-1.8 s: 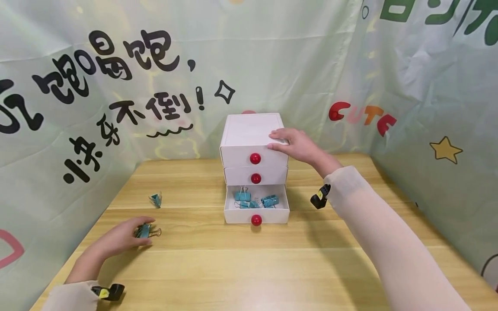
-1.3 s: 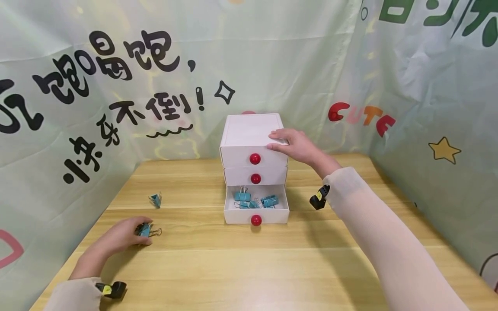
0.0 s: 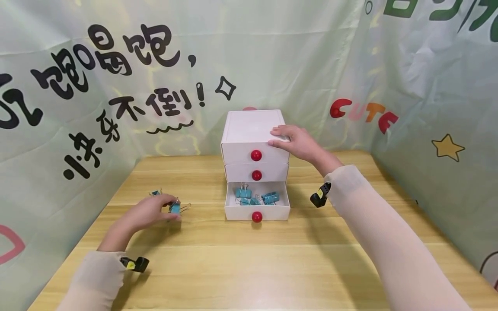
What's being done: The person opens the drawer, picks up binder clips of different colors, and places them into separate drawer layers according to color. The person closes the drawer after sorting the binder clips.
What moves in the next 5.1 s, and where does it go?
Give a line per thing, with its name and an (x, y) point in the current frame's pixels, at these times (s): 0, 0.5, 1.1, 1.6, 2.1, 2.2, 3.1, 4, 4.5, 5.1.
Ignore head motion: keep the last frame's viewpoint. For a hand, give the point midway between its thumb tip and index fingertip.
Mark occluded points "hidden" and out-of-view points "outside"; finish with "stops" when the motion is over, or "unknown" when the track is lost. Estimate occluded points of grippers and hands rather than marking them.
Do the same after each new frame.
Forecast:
teal binder clip: (175, 208) (195, 199) (221, 193) (237, 193) (249, 197) (251, 200) stops
left hand: (182, 211) (203, 202) (228, 195) (243, 194) (252, 196) (252, 196) (222, 192) (186, 188) (168, 190) (165, 196)

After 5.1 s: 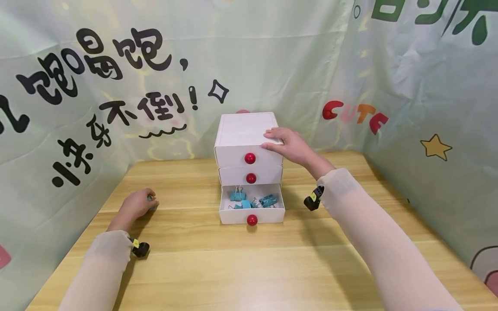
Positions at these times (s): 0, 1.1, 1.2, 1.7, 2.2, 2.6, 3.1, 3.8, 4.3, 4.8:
teal binder clip: (150, 199) (146, 203) (148, 203) (160, 199) (173, 194) (186, 191) (206, 190) (236, 190) (252, 192) (262, 200)
left hand: (158, 200) (150, 207) (152, 206) (168, 201) (183, 196) (197, 192) (217, 192) (246, 194) (260, 196) (265, 197)

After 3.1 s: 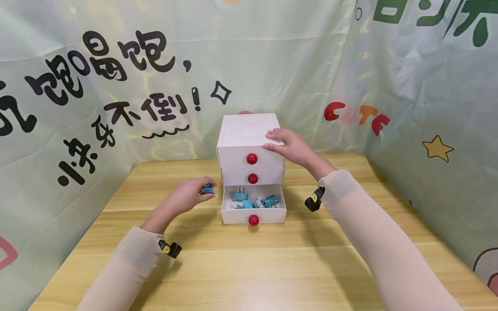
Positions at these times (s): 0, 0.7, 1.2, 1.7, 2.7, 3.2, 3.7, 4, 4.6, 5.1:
teal binder clip: (208, 189) (238, 190) (253, 191) (263, 199) stops
left hand: (219, 192) (248, 194) (262, 196) (266, 197) (256, 220) (254, 231) (257, 228) (260, 224) (261, 217) (261, 209)

